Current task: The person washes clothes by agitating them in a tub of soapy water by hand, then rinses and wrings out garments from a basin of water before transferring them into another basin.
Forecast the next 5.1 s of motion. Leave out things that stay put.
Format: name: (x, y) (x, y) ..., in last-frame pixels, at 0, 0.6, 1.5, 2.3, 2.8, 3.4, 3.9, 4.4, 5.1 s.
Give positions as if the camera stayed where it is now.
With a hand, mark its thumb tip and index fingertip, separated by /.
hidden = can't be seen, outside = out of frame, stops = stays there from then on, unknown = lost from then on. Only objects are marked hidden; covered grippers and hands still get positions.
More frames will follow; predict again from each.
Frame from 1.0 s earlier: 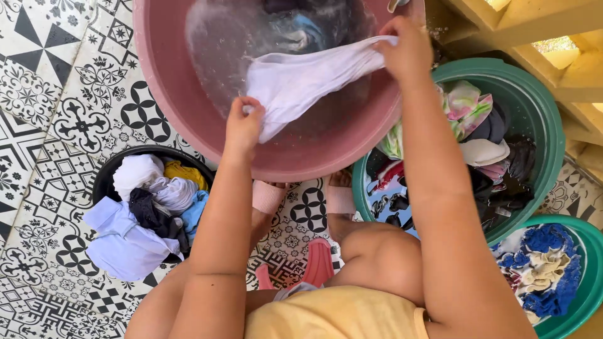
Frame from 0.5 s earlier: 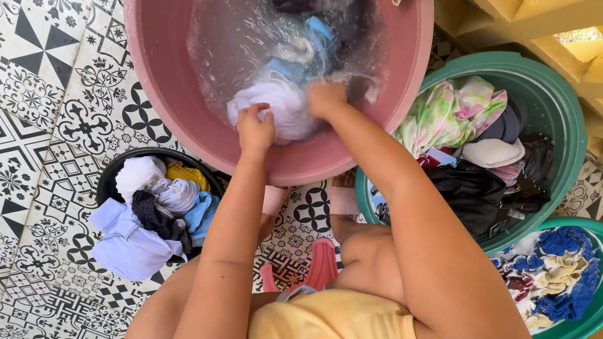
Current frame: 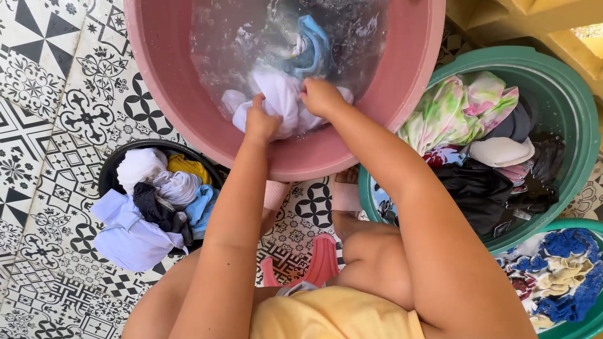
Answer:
white garment: (283, 102) (289, 111) (314, 97) (313, 115) (333, 116) (282, 114) (311, 106) (219, 160) (159, 210)
blue and dark clothes bunch: (322, 40) (322, 40) (322, 40) (322, 40) (322, 40) (322, 40) (322, 40) (322, 40) (310, 77)
left hand: (280, 116)/(263, 94) (277, 109)/(269, 106) (274, 114)/(270, 110) (307, 145)/(289, 123) (289, 111)/(287, 101) (264, 85)/(268, 62) (277, 99)/(284, 89) (206, 154)/(209, 132) (193, 171)/(187, 160)
right hand: (300, 95)/(304, 89) (294, 97)/(302, 90) (345, 69)/(341, 51) (338, 107)/(335, 102) (366, 106)/(383, 89) (313, 155)/(323, 96) (333, 81)/(329, 64) (291, 123)/(289, 107) (317, 118)/(319, 104)

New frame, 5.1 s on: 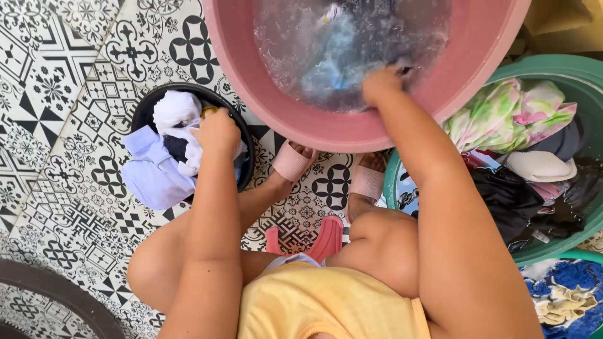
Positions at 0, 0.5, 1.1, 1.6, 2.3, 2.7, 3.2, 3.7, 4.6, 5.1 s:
white garment: (196, 151) (214, 152) stops
blue and dark clothes bunch: (382, 47) (414, 74) (359, 66) (378, 80) (399, 82) (385, 88) (283, 104) (189, 123) (216, 116) (216, 116)
light blue and white cloth: (332, 57) (332, 57) (332, 57) (332, 57) (332, 57) (332, 57) (332, 57) (332, 57) (370, 68) (381, 66)
left hand: (232, 123)/(228, 111) (343, 67)/(346, 57) (319, 83)/(314, 82) (328, 76)/(343, 80) (328, 58)/(372, 66) (369, 82)/(364, 76) (263, 86)/(253, 71) (231, 134)/(223, 120) (345, 72)/(351, 62) (370, 49)/(365, 52)
right hand: (362, 99)/(367, 86) (361, 102)/(372, 82) (354, 93)/(347, 84) (363, 104)/(366, 93) (360, 102)/(372, 95) (391, 77)/(368, 77) (327, 77)/(316, 72) (326, 55)/(324, 27) (372, 57)/(376, 50) (388, 43)/(376, 48)

